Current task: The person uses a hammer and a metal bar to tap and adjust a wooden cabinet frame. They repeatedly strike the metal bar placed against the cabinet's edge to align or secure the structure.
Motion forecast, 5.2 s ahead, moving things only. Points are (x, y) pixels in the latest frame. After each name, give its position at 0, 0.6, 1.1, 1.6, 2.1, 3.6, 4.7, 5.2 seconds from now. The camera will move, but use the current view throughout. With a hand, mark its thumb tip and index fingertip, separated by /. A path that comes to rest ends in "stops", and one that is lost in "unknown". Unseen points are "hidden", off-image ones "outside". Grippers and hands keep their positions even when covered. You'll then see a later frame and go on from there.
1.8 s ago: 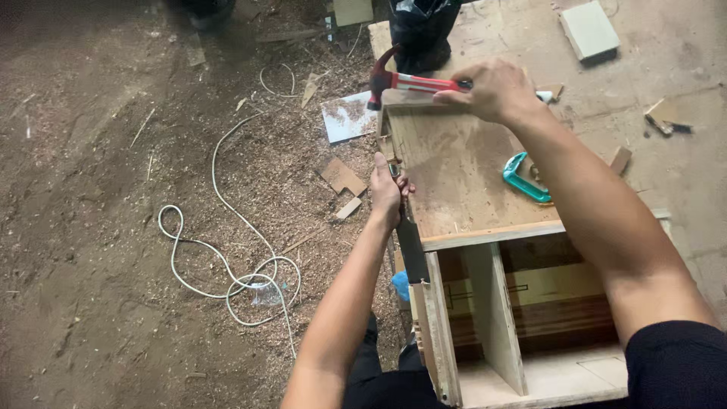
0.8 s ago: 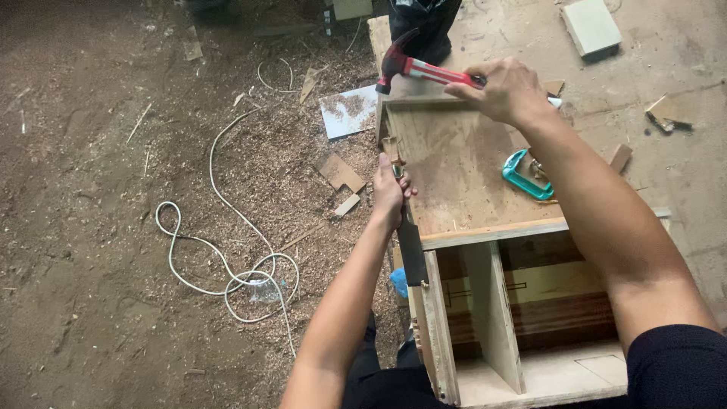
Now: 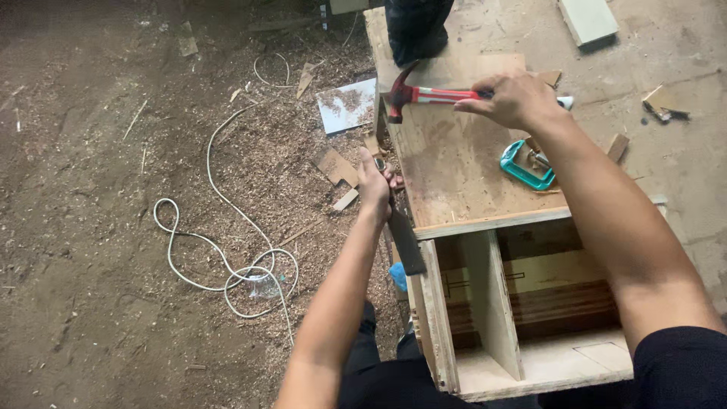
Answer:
red claw hammer: (452, 97) (446, 99) (447, 109) (451, 91) (434, 86) (440, 92) (451, 91) (451, 92)
wide metal chisel with wooden handle: (394, 212) (392, 210) (396, 223) (392, 209) (394, 212) (401, 213) (395, 210) (411, 235)
left hand: (360, 151)/(382, 160) (360, 146)/(382, 154) (366, 160)/(390, 169) (363, 144)/(384, 153) (363, 149)/(386, 157) (376, 147)/(397, 162) (364, 145)/(386, 156) (390, 169)/(410, 178)
right hand: (454, 112)/(471, 96) (450, 117)/(465, 99) (448, 125)/(467, 106) (455, 109)/(472, 94) (440, 102)/(457, 86) (447, 109)/(459, 91) (459, 110)/(476, 95) (457, 114)/(474, 98)

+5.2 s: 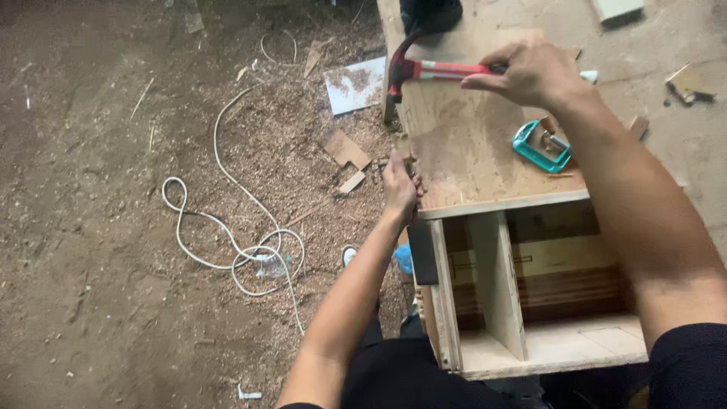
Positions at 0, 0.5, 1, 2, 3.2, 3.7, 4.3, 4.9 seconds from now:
red claw hammer: (459, 72) (455, 72) (443, 60) (459, 68) (447, 76) (445, 76) (458, 71) (450, 79)
wide metal chisel with wooden handle: (416, 220) (401, 198) (406, 202) (407, 195) (410, 204) (413, 219) (408, 202) (411, 207)
left hand: (395, 152)/(416, 162) (370, 132)/(392, 141) (376, 136)/(400, 145) (381, 127)/(405, 138) (384, 135)/(404, 148) (394, 149)/(413, 159) (383, 133)/(406, 148) (385, 140)/(407, 149)
right hand: (465, 95)/(483, 79) (464, 91)/(480, 74) (456, 83)/(471, 64) (469, 89)/(484, 70) (458, 92)/(470, 68) (458, 99)/(474, 74) (470, 91)/(486, 75) (463, 97)/(476, 74)

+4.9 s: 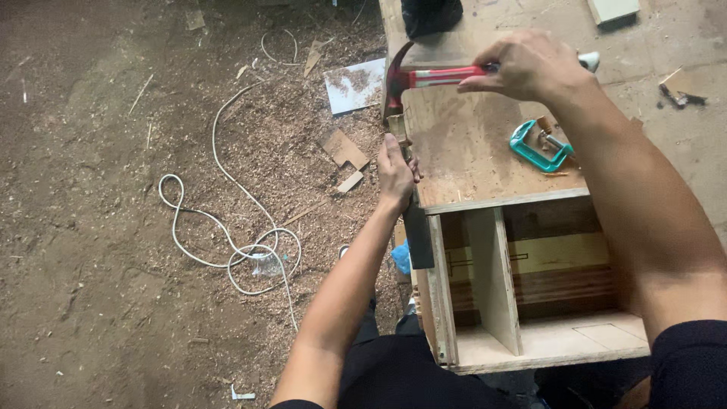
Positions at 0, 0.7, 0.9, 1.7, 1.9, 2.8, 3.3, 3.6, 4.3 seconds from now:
red claw hammer: (454, 76) (458, 89) (461, 93) (477, 183) (472, 194) (481, 359) (460, 374) (448, 372) (442, 370)
wide metal chisel with wooden handle: (413, 203) (417, 216) (411, 229) (400, 212) (396, 214) (413, 230) (440, 240) (484, 282) (459, 298)
left hand: (388, 135)/(411, 146) (396, 146)/(417, 158) (389, 161)/(411, 172) (376, 145)/(399, 158) (369, 144)/(394, 155) (399, 164)/(399, 198) (486, 189)/(450, 206) (530, 256)/(527, 274) (460, 266)/(466, 283)
right hand: (468, 94)/(480, 71) (465, 107)/(481, 82) (467, 115)/(484, 93) (477, 195)/(492, 191) (467, 205)/(482, 204) (467, 371)/(462, 379) (435, 385)/(430, 388) (422, 381)/(419, 380) (418, 375)/(411, 375)

